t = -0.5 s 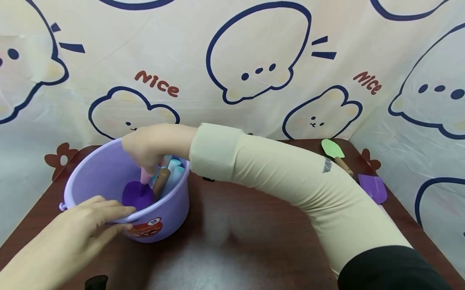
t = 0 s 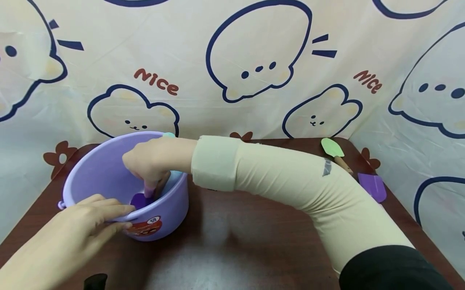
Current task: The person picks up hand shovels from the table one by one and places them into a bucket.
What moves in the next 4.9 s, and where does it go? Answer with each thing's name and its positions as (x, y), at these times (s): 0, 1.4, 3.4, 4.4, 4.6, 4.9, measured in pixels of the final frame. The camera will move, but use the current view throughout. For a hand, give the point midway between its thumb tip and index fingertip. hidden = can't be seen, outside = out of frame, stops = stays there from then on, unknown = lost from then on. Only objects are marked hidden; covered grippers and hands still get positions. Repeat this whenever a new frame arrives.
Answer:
right hand: (140, 188) (196, 122) unknown

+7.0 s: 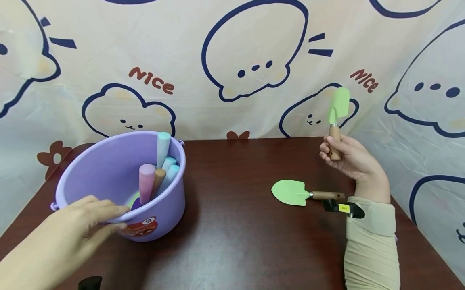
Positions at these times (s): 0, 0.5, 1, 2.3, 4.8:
green shovel with wooden handle: (334, 125) (319, 123) (296, 128) (240, 134) (129, 155)
right hand: (321, 140) (307, 139) (286, 142) (239, 150) (135, 155)

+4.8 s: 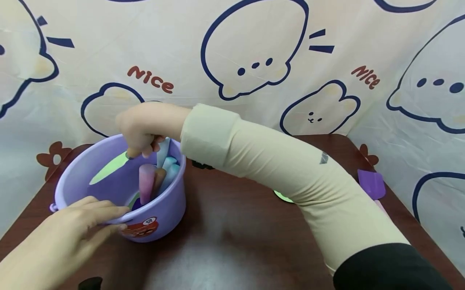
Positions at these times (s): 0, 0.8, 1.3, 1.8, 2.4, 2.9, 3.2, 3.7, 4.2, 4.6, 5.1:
green shovel with wooden handle: (128, 155) hidden hidden (148, 186) stops

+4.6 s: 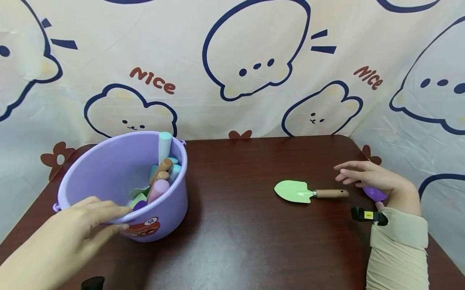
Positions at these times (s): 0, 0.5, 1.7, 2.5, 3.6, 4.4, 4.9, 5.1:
green shovel with wooden handle: (312, 193) (312, 193) (311, 194) (310, 193) (311, 178) (310, 170) (301, 171) (295, 173)
right hand: (335, 170) (332, 180) (321, 195) (318, 199) (320, 186) (315, 178) (307, 179) (303, 181)

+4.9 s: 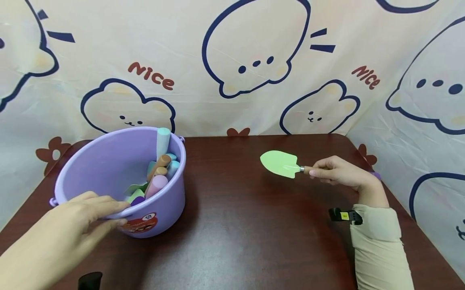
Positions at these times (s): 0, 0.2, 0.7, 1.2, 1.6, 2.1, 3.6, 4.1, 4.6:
green shovel with wooden handle: (299, 168) (293, 171) (278, 172) (262, 169) (255, 165) (247, 159) (187, 137) (164, 140) (139, 151)
right hand: (305, 177) (301, 178) (285, 179) (270, 175) (263, 170) (257, 164) (203, 136) (176, 139) (146, 145)

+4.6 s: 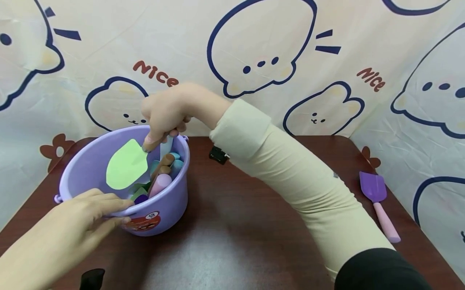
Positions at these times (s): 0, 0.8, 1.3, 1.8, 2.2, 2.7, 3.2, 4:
green shovel with wooden handle: (145, 150) (122, 169) (130, 173) (135, 182) (139, 188) (144, 190) stops
right hand: (152, 144) (119, 158) (121, 161) unknown

